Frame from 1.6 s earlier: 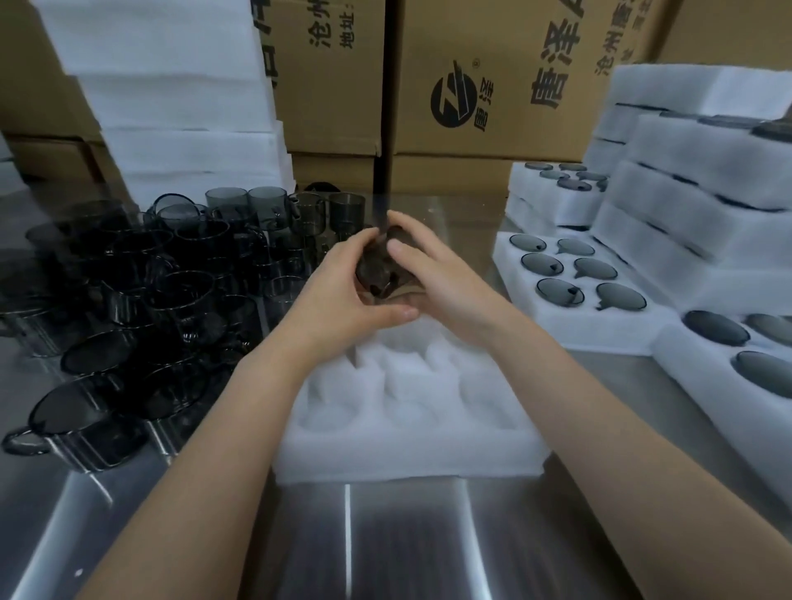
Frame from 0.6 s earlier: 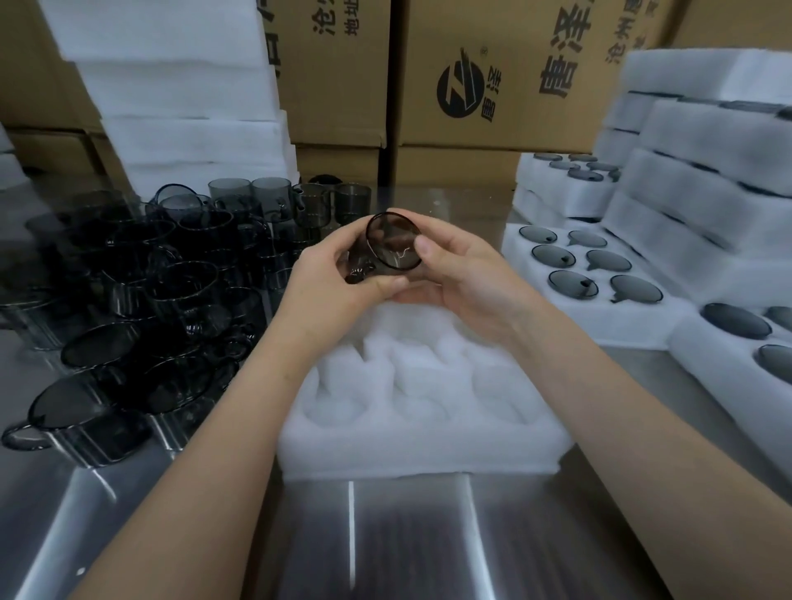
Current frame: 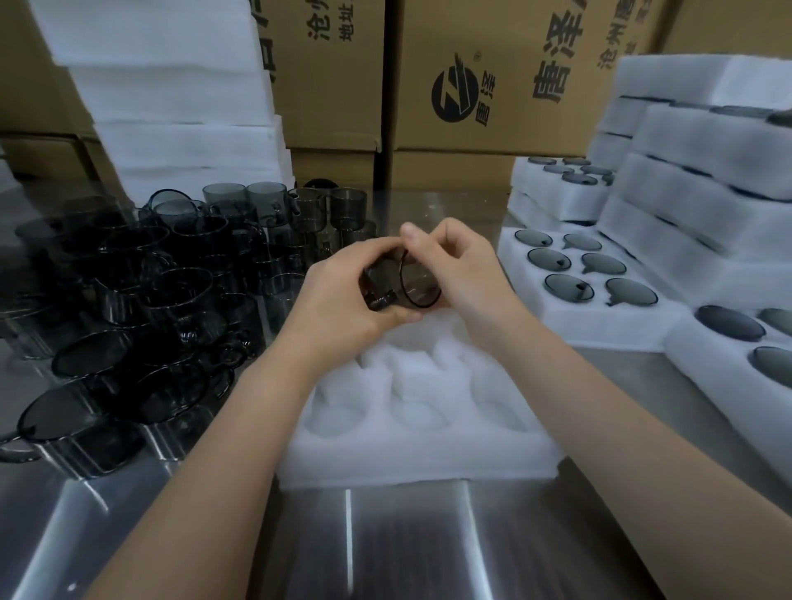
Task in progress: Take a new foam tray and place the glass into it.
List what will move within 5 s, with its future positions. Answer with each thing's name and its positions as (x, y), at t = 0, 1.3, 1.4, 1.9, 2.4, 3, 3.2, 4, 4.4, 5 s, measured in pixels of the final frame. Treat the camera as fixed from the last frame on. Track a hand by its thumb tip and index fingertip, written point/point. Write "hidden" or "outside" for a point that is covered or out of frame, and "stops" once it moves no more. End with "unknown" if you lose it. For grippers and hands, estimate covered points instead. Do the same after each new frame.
smoky glass cup with handle: (401, 280) (392, 245) (389, 255) (406, 267) (400, 267) (377, 239) (377, 239) (378, 240) (389, 239) (404, 257)
left hand: (421, 314)/(413, 240) (402, 269)/(359, 208) (407, 289)/(375, 207) (413, 305)/(409, 230) (409, 305)/(404, 234) (387, 278)/(361, 221) (389, 270)/(365, 226) (381, 244)/(377, 241) (383, 237)/(392, 233) (416, 302)/(407, 228)
right hand: (400, 231)/(425, 260) (416, 229)/(394, 215) (405, 242)/(400, 221) (423, 226)/(407, 232) (396, 255)/(405, 238) (395, 242)/(404, 276) (404, 233)/(406, 267) (417, 220)/(408, 261) (418, 218)/(405, 206) (425, 219)/(398, 215)

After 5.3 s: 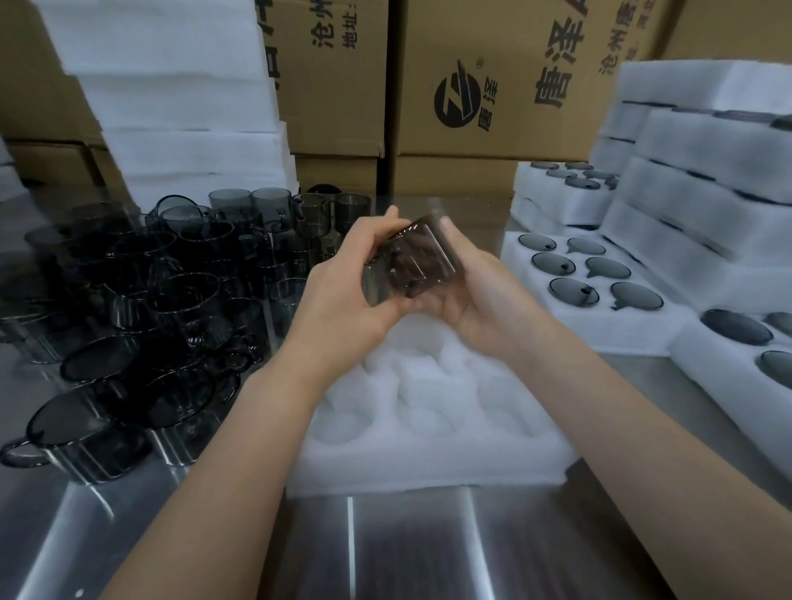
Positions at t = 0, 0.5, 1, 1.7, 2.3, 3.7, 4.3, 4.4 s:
smoky glass cup with handle: (415, 256) (411, 257) (415, 261) (415, 259) (396, 236) (344, 329) (341, 336) (341, 338)
left hand: (418, 301)/(414, 222) (435, 299)/(415, 220) (434, 310)/(413, 225) (420, 301)/(410, 210) (379, 234)/(385, 216) (283, 257)/(333, 292) (288, 260)/(338, 295) (289, 261)/(339, 294)
right hand: (437, 220)/(396, 239) (437, 217)/(399, 244) (427, 213)/(379, 241) (454, 219)/(423, 227) (385, 273)/(400, 202) (329, 312)/(355, 322) (302, 359)/(314, 318) (308, 357)/(309, 301)

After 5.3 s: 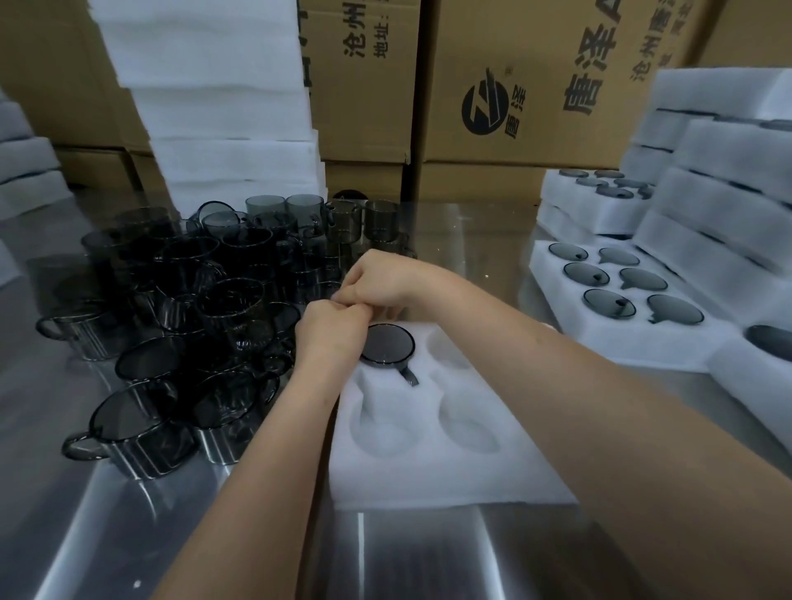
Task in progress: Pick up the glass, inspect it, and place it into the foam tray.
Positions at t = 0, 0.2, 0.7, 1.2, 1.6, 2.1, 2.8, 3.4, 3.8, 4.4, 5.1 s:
smoky glass cup with handle: hidden hidden (424, 278) (444, 291) (453, 298) (458, 294) (447, 295) (446, 279) (455, 273) (469, 290) (469, 299)
left hand: (362, 311)/(366, 326) (359, 303)/(363, 332) (443, 299)/(410, 226) (468, 338)/(426, 229) (451, 328)/(443, 233) (458, 325)/(453, 234) (463, 321)/(456, 251) (479, 305)/(458, 245) (470, 300)/(436, 252) (472, 329)/(471, 257) (478, 339)/(468, 273)
right hand: (334, 296)/(346, 308) (366, 286)/(382, 302) (433, 259)/(432, 289) (431, 300)/(442, 267) (430, 300)/(440, 263) (472, 253)/(450, 264) (434, 312)/(444, 271) (474, 256)/(447, 243) (480, 251)/(447, 232) (480, 244)/(458, 254) (481, 245)/(483, 274)

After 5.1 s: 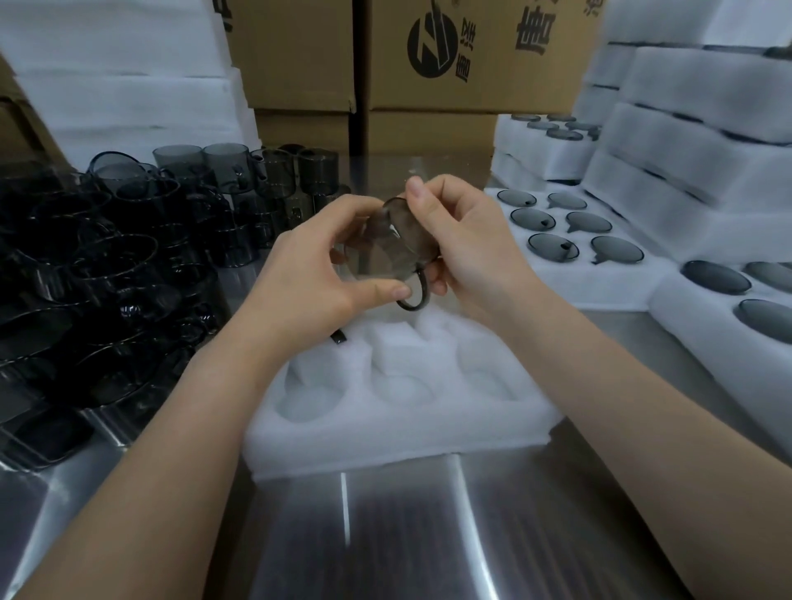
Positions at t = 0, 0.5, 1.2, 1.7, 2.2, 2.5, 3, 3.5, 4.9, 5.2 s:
smoky glass cup with handle: (391, 241) (377, 233) (342, 202) (339, 198) (346, 211) (362, 202) (370, 206) (384, 214) stops
left hand: (409, 287)/(395, 215) (404, 270)/(392, 199) (392, 237)/(325, 183) (356, 192)/(332, 197) (354, 177)/(345, 221) (379, 213)/(356, 184) (354, 192)/(374, 174) (411, 257)/(380, 183) (401, 268)/(380, 154) (409, 260)/(376, 153)
right hand: (408, 183)/(411, 216) (381, 211)/(385, 198) (384, 195)/(387, 239) (393, 211)/(367, 211) (382, 214)/(367, 232) (395, 191)/(410, 254) (380, 200)/(367, 175) (408, 175)/(382, 168) (406, 169)/(355, 197) (394, 181)/(374, 202)

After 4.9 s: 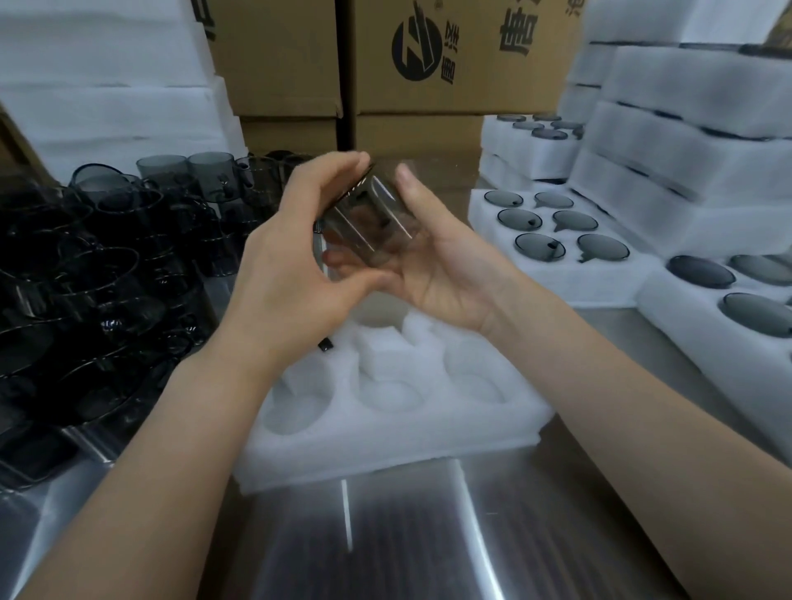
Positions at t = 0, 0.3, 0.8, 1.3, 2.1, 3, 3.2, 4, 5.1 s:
smoky glass cup with handle: (370, 219) (366, 221) (370, 219) (354, 219) (372, 283) (374, 299) stops
smoky glass cup with handle: hidden hidden hidden hidden hidden hidden hidden (232, 219) (254, 235)
left hand: (386, 273)/(359, 161) (393, 265)/(356, 159) (398, 261)/(360, 164) (311, 174)/(344, 188) (300, 235)/(325, 253) (302, 244)/(327, 260) (296, 239)/(323, 249) (281, 253)/(254, 243) (252, 254)/(268, 245)
right hand: (387, 175)/(338, 203) (376, 186)/(357, 208) (415, 167)/(363, 203) (347, 256)/(348, 181) (344, 296)/(335, 256) (346, 292)/(329, 262) (357, 246)/(357, 270) (375, 266)/(359, 283) (376, 268)/(360, 284)

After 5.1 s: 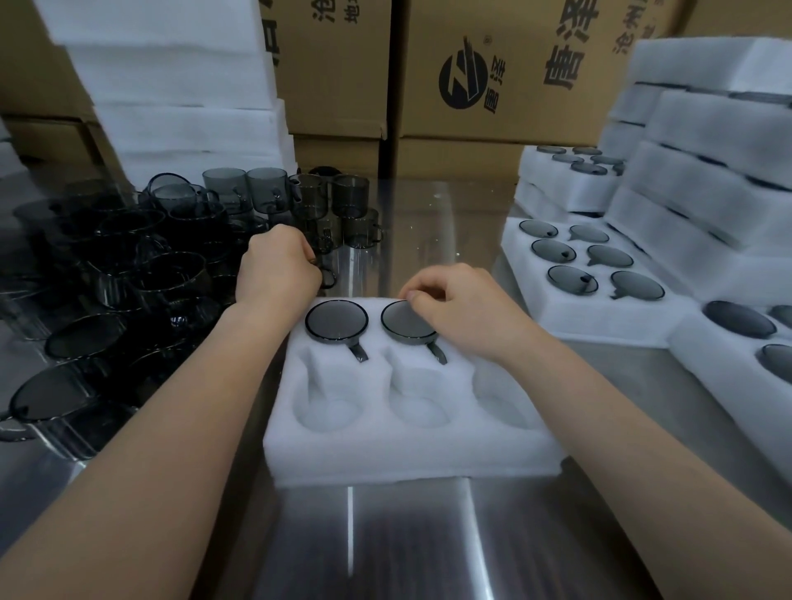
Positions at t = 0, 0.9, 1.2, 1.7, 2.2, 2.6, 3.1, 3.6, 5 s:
smoky glass cup with handle: (301, 247) (421, 254) (422, 248) (429, 260) (425, 249) (415, 243) (399, 238) (416, 259) (385, 226)
left hand: (298, 265)/(312, 258) (393, 257)/(408, 227) (437, 264)/(432, 231) (420, 301)/(422, 219) (423, 283)/(417, 215) (410, 286)/(406, 213) (424, 278)/(384, 203) (422, 293)/(421, 220) (410, 260)/(379, 181)
right hand: (412, 288)/(396, 302) (438, 232)/(427, 208) (442, 230)/(424, 218) (445, 222)/(462, 247) (406, 272)/(417, 222) (449, 227)/(420, 208) (436, 223)/(412, 200) (393, 260)/(440, 228) (422, 223)/(420, 257)

